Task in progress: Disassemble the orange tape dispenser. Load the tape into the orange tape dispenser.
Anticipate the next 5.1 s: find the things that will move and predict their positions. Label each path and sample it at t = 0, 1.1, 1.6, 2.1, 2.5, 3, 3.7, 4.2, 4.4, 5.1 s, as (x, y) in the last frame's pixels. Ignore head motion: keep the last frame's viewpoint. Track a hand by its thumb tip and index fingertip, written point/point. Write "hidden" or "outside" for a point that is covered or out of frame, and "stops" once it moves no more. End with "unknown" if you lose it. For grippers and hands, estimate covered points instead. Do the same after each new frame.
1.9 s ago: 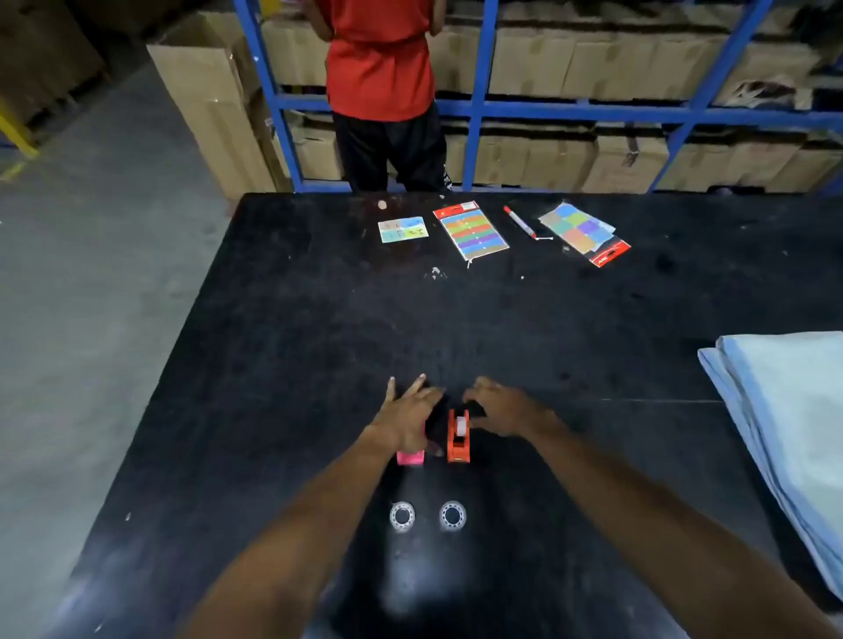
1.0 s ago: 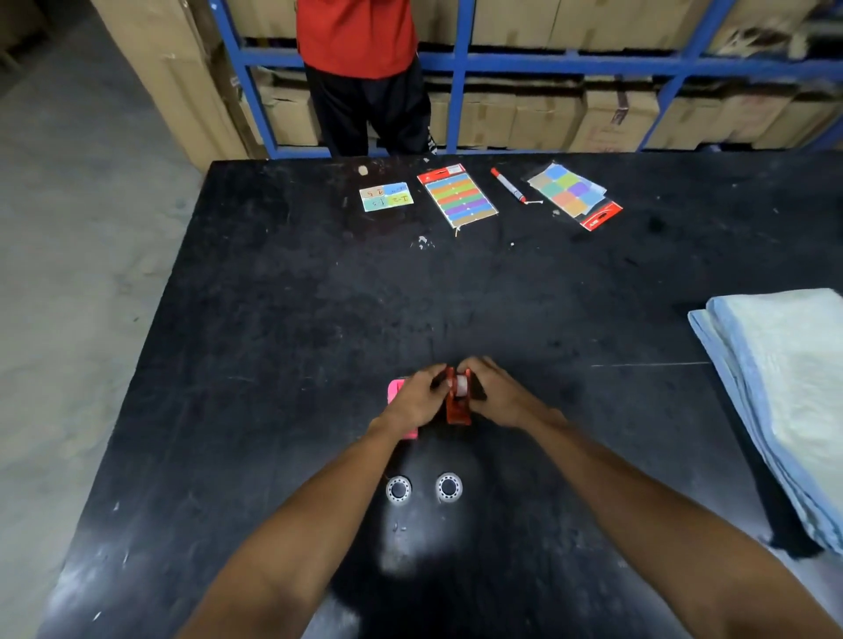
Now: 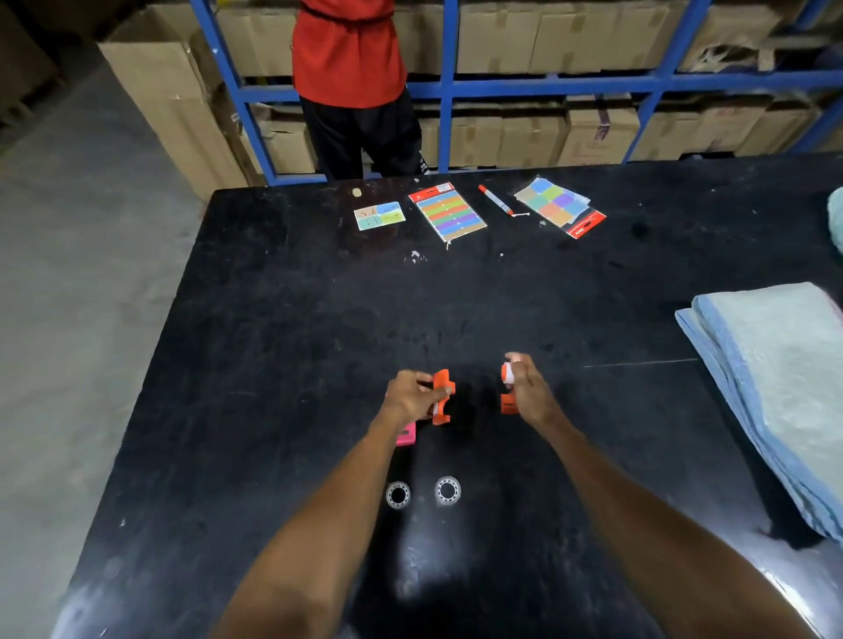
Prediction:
orange tape dispenser main body: (508, 394) (496, 401) (534, 420) (519, 425) (485, 445) (484, 440) (489, 408) (499, 400) (508, 398) (491, 402)
orange tape dispenser side half: (441, 397) (464, 422) (464, 422) (464, 422) (464, 422) (464, 422) (474, 404) (480, 394) (482, 390) (492, 408)
small clear tape roll: (508, 373) (490, 377) (487, 469) (482, 482) stops
small clear tape roll: (448, 490) (448, 490) (452, 490) (456, 489) (457, 468) (461, 424) (485, 390) (492, 385) (502, 383) (481, 382)
left hand: (452, 391)/(439, 387) (493, 388)/(489, 371) (489, 472)/(489, 460) (480, 501)/(462, 450) (464, 483)/(455, 459) (478, 444)/(464, 423) (441, 403)/(439, 385) (442, 407)/(444, 380) (475, 396)/(470, 380) (475, 390)/(470, 368)
right hand: (515, 360)/(503, 359) (503, 373)/(486, 361) (541, 389)/(528, 384) (521, 400)/(513, 393) (481, 424)/(474, 412) (474, 415)/(465, 405) (495, 391)/(483, 379) (503, 381)/(491, 370) (510, 380)/(499, 370) (487, 376)/(477, 368)

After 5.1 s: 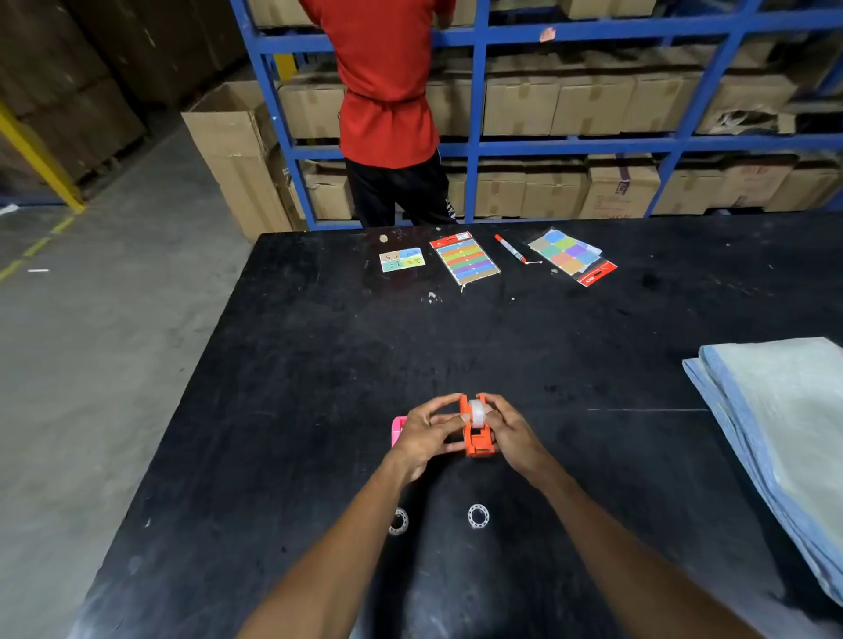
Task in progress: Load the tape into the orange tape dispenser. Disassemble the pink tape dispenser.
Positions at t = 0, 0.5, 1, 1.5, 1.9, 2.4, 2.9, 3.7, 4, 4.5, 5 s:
orange tape dispenser main body: (483, 432) (476, 430) (465, 420) (463, 419) (452, 411) (454, 400) (457, 402) (463, 449) (463, 454) (461, 449) (466, 432)
orange tape dispenser side half: (468, 427) (462, 424) (451, 413) (448, 410) (438, 405) (438, 395) (443, 396) (451, 438) (452, 444) (452, 442) (456, 428)
small clear tape roll: (477, 414) (469, 410) (458, 402) (455, 398) (445, 389) (445, 387) (450, 387) (458, 433) (458, 438) (460, 430) (461, 429)
left hand: (469, 419)/(466, 399) (463, 413)/(460, 395) (453, 403)/(470, 409) (448, 398)/(463, 401) (436, 395)/(455, 398) (437, 387)/(452, 391) (440, 383)/(453, 385) (449, 432)/(460, 428) (444, 438)/(455, 431) (400, 410)/(411, 402) (405, 472)/(394, 410)
right hand: (482, 407)/(473, 399) (480, 401)/(466, 401) (479, 394)/(469, 382) (458, 392)/(454, 390) (450, 401)/(450, 404) (451, 424)/(448, 422) (479, 399)/(473, 400) (467, 433)/(462, 424) (467, 436)/(462, 426) (457, 412)/(453, 414) (408, 436)/(404, 427)

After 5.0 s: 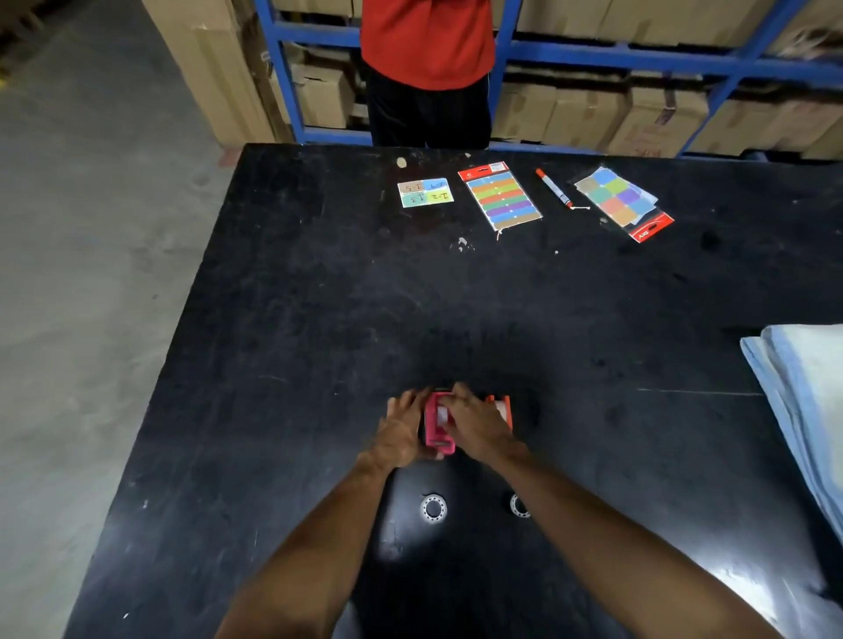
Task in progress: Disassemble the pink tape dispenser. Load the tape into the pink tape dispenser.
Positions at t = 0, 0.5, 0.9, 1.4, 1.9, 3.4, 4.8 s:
small clear tape roll: (433, 509) (433, 509) (433, 509) (433, 509) (433, 509) (440, 445) (452, 422)
small clear tape roll: (443, 415) (440, 409) (445, 416) (455, 433) (468, 500) stops
small tape spindle: hidden hidden (437, 416) (443, 436) (436, 457) (429, 457) (450, 427)
left hand: (446, 461)/(429, 387) (442, 451)/(429, 392) (415, 432)/(423, 397) (437, 441)/(445, 432) (439, 464)/(437, 449) (435, 459)/(435, 452) (429, 427)/(433, 421)
right hand: (448, 420)/(442, 408) (446, 417)/(445, 413) (449, 429)/(444, 424) (458, 448)/(451, 437) (469, 511)/(469, 489) (442, 475)/(439, 446) (452, 445)/(452, 419)

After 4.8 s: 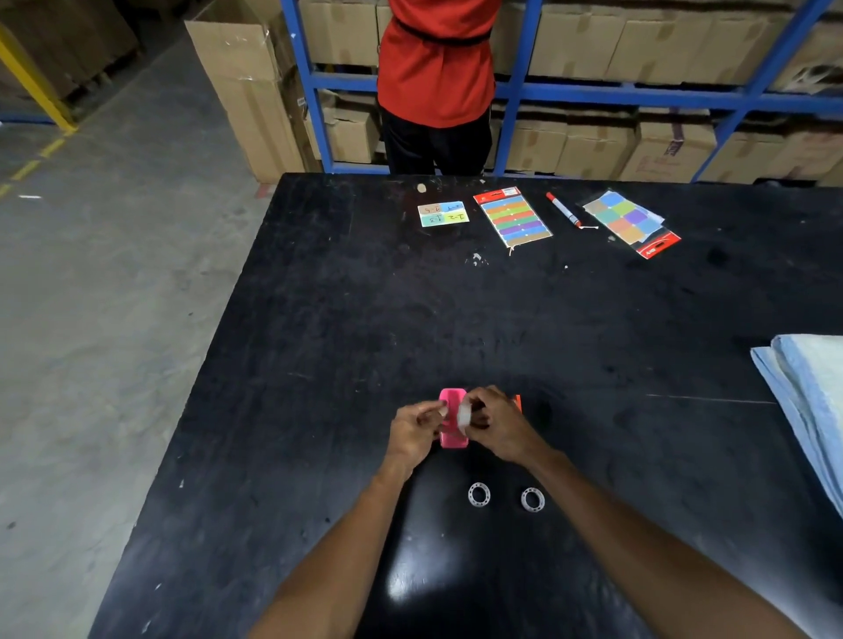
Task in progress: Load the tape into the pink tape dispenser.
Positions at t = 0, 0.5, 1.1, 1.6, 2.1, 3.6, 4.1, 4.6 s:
small clear tape roll: (532, 499) (532, 499) (532, 499) (532, 499) (532, 499) (525, 517) (433, 439) (405, 419)
small clear tape roll: (478, 494) (478, 494) (478, 494) (478, 494) (478, 494) (480, 519) (375, 434) (369, 420)
left hand: (443, 415)/(447, 411) (462, 444)/(446, 382) (460, 442)/(447, 385) (455, 448)/(447, 384) (455, 447)/(447, 383) (483, 524)/(484, 501) (376, 447)/(376, 428) (363, 428)/(371, 404)
right hand: (465, 433)/(465, 409) (456, 419)/(454, 398) (452, 404)/(451, 394) (460, 430)/(462, 433) (461, 449)/(458, 447) (537, 529)/(526, 507) (442, 448)/(437, 428) (415, 420)/(405, 405)

